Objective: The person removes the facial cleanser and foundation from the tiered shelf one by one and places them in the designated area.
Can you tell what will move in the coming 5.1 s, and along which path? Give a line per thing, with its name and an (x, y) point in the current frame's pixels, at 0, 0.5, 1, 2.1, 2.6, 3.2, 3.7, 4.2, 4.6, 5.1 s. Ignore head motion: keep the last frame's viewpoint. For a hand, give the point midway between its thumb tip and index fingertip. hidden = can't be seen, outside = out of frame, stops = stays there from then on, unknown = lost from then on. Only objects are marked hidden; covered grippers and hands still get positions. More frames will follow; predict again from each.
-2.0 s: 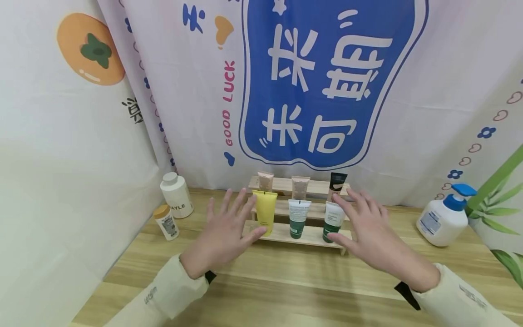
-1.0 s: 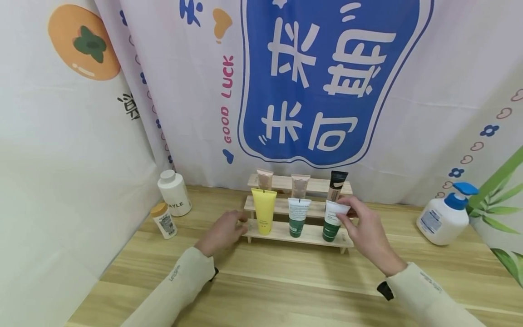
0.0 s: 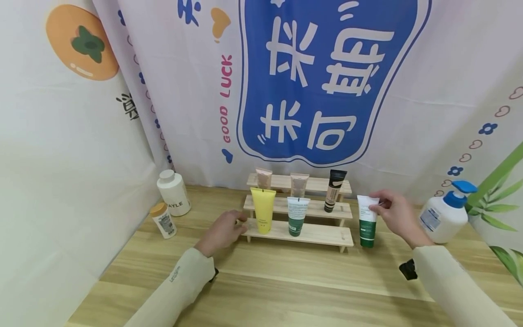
white and green cleanser tube: (368, 221) (358, 234) stops
white and green cleanser tube: (297, 216) (297, 216) (297, 216) (297, 216) (296, 217) (299, 218) (328, 209) (369, 208) (377, 223) (376, 234)
right hand: (363, 201) (349, 213) (349, 217) (318, 201) (297, 204) (299, 204) (331, 195) (372, 191) (374, 202) (372, 215)

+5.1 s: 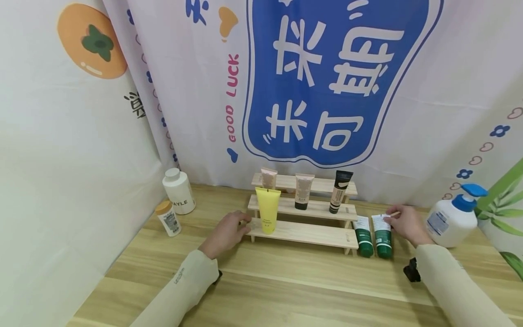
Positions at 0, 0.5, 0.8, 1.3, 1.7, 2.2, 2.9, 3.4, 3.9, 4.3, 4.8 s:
yellow cleanser tube: (268, 210) (268, 210) (268, 210) (268, 210) (268, 210) (268, 210) (268, 210) (268, 211) (274, 214) (295, 211) (345, 204)
right hand: (378, 217) (377, 223) (376, 223) (378, 216) (372, 206) (335, 207) (269, 202) (263, 199) (270, 201) (296, 198) (352, 192)

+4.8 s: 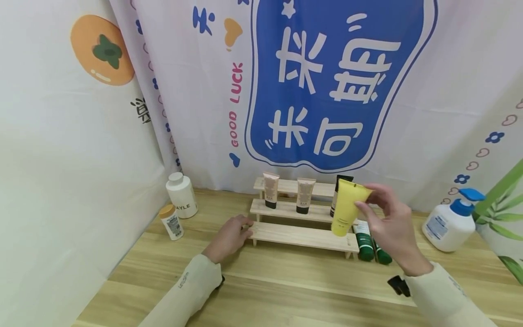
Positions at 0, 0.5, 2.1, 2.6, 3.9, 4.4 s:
yellow cleanser tube: (346, 207) (387, 220) (403, 245) (406, 242) stops
black and beige foundation tube: (336, 194) (336, 194) (336, 194) (336, 194) (350, 201) (372, 219)
right hand: (352, 196) (389, 205) (398, 229) (368, 189) (347, 189) (368, 207)

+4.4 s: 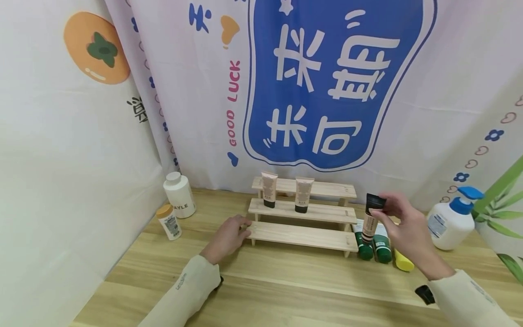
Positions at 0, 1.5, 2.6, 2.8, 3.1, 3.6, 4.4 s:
black and beige foundation tube: (371, 218) (375, 294) stops
beige foundation tube with black cap: (302, 194) (302, 194) (302, 194) (302, 194) (302, 194) (304, 195) (342, 192)
right hand: (367, 206) (358, 269) (328, 208) (313, 195) (303, 188) (300, 185) (339, 181)

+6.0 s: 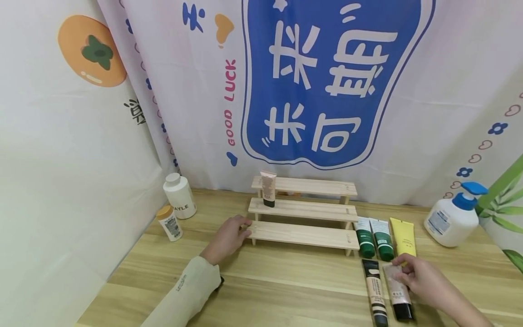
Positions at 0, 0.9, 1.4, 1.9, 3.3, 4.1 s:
beige foundation tube with black cap: (398, 292) (398, 303) stops
beige foundation tube with black cap: (268, 189) (268, 189) (268, 189) (268, 189) (314, 188) hidden
right hand: (385, 270) (381, 259) (329, 238) (282, 199) (309, 177) unknown

